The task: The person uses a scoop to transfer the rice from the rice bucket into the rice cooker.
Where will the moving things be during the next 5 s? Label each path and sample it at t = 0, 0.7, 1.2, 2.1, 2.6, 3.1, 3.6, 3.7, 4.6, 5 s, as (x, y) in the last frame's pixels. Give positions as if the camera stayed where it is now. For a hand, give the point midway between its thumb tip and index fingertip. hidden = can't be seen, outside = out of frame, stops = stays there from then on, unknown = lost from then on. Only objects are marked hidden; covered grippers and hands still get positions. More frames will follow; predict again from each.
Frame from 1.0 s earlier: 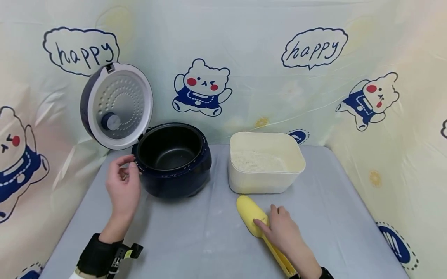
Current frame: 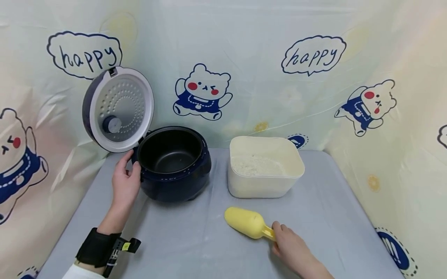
yellow plastic scoop: (251, 224) (278, 164) (281, 157) (271, 165) (261, 164) (259, 164) (260, 159) (261, 157) (264, 148) (242, 139)
right hand: (269, 239) (291, 180) (293, 164) (284, 165) (271, 163) (267, 165) (273, 162) (278, 161) (279, 154) (256, 143)

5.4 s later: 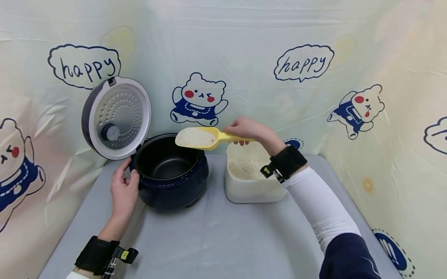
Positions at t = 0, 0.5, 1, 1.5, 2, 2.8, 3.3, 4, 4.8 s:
yellow plastic scoop: (205, 138) (195, 139) (194, 140) (191, 138) (190, 137) (191, 136) (203, 136) (259, 147) (278, 159)
right hand: (221, 137) (209, 138) (206, 140) (202, 138) (201, 137) (205, 138) (218, 140) (273, 151) (288, 160)

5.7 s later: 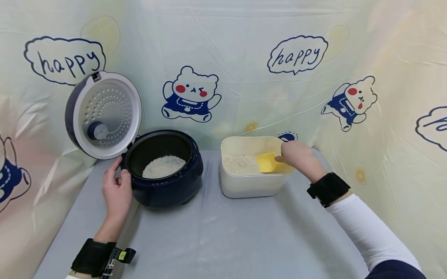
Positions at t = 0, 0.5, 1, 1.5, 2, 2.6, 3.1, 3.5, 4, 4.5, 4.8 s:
yellow plastic scoop: (269, 163) (262, 164) (254, 163) (248, 163) (249, 160) (259, 156) (258, 148) (249, 147) (223, 140) (199, 137) (194, 135)
right hand: (274, 161) (266, 162) (261, 162) (258, 163) (262, 162) (273, 160) (270, 156) (261, 154) (236, 147) (213, 139) (208, 136)

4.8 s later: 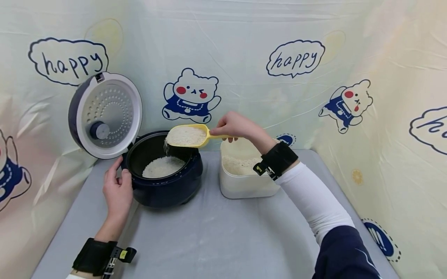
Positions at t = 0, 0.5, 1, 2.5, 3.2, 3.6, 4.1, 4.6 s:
yellow plastic scoop: (195, 136) (192, 136) (186, 137) (182, 140) (218, 132) (250, 137) (271, 151) (275, 157)
right hand: (208, 137) (202, 136) (196, 137) (196, 141) (231, 140) (260, 145) (279, 153) (278, 155)

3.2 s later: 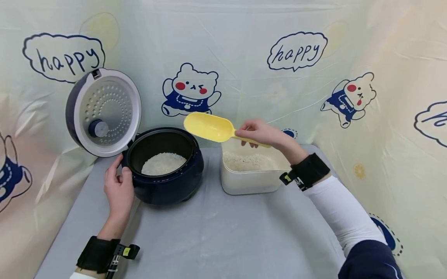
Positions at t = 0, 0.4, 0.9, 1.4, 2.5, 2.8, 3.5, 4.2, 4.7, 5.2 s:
yellow plastic scoop: (219, 129) (251, 133) (272, 147) (277, 153) (272, 161) (266, 161) (259, 161) (251, 160) (251, 158) (254, 155)
right hand: (231, 137) (261, 141) (281, 149) (280, 151) (271, 157) (268, 157) (262, 159) (255, 159) (258, 158) (263, 155)

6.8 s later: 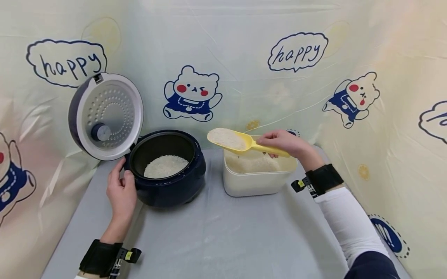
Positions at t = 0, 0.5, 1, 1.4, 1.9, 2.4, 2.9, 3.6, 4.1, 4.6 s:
yellow plastic scoop: (240, 142) (210, 138) (197, 136) (194, 135) (189, 134) (187, 133) (184, 134) (187, 137) (202, 137) (233, 138)
right hand: (253, 146) (224, 140) (212, 137) (207, 135) (201, 133) (199, 135) (196, 136) (203, 142) (217, 143) (245, 144)

